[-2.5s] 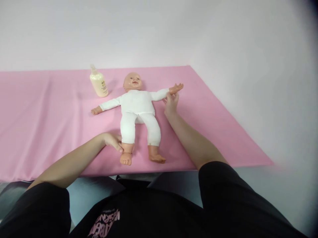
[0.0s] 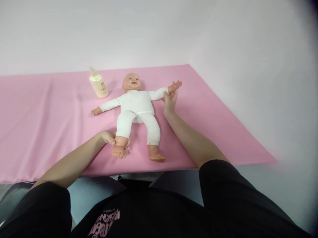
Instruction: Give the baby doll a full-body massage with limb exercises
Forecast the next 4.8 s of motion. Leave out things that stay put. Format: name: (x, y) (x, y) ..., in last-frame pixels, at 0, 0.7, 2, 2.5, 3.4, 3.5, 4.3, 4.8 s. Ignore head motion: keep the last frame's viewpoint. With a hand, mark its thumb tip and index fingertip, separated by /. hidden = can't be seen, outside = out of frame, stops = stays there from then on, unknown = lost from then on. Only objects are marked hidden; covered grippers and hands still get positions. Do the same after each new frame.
left hand: (111, 145)/(122, 146) (126, 115)/(132, 125) (115, 159)/(126, 153) (116, 120)/(125, 129) (117, 135)/(128, 140) (116, 148)/(128, 147) (117, 162)/(127, 156) (113, 131)/(122, 139)
right hand: (164, 91)/(170, 85) (142, 107)/(140, 100) (166, 91)/(170, 87) (149, 100)/(153, 90) (153, 96)/(159, 88) (160, 92)/(166, 85) (163, 91)/(172, 84) (152, 97)/(158, 87)

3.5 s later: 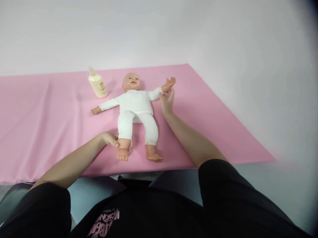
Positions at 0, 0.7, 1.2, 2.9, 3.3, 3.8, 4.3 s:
left hand: (115, 148)/(127, 147) (116, 162)/(127, 156) (113, 131)/(122, 139) (123, 124)/(131, 132) (126, 128)/(127, 129) (129, 92)/(129, 98) (171, 88)/(167, 91)
right hand: (159, 92)/(165, 85) (163, 91)/(171, 84) (152, 97)/(157, 87) unknown

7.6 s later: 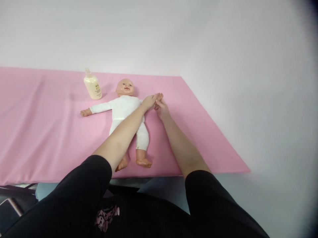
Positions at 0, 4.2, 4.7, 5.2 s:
right hand: (154, 100)/(156, 93) (160, 96)/(159, 97) (161, 95)/(158, 98) (168, 94)/(157, 97)

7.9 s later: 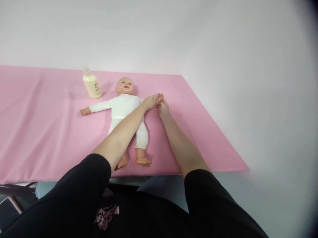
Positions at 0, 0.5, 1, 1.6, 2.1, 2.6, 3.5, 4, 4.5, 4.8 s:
left hand: (160, 96)/(160, 99) (159, 94)/(159, 101) (161, 97)/(160, 100) (165, 104)/(160, 107) (134, 89)/(137, 93) (96, 109)/(105, 109) (97, 103)/(95, 105) (83, 100)/(95, 103) (94, 102)/(92, 103) (90, 100)/(95, 106)
right hand: (156, 103)/(157, 96) (156, 105)/(156, 97) (160, 105)/(159, 98) (206, 125)/(212, 120) (208, 124)/(206, 119) (141, 85)/(134, 85) (98, 111)/(95, 104) (91, 107)/(88, 104) (96, 113)/(87, 102) (93, 110)/(91, 106)

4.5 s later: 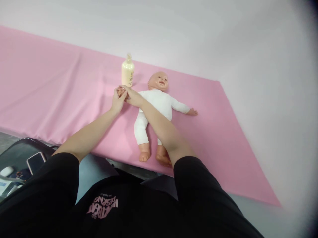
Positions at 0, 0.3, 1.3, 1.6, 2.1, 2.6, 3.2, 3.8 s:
right hand: (122, 100)/(117, 87) (121, 97)/(119, 92) (120, 97)/(121, 92) (121, 96)/(121, 92) (122, 100)/(121, 91) (127, 95)/(122, 91) (143, 159)/(139, 155) (153, 158)/(144, 145)

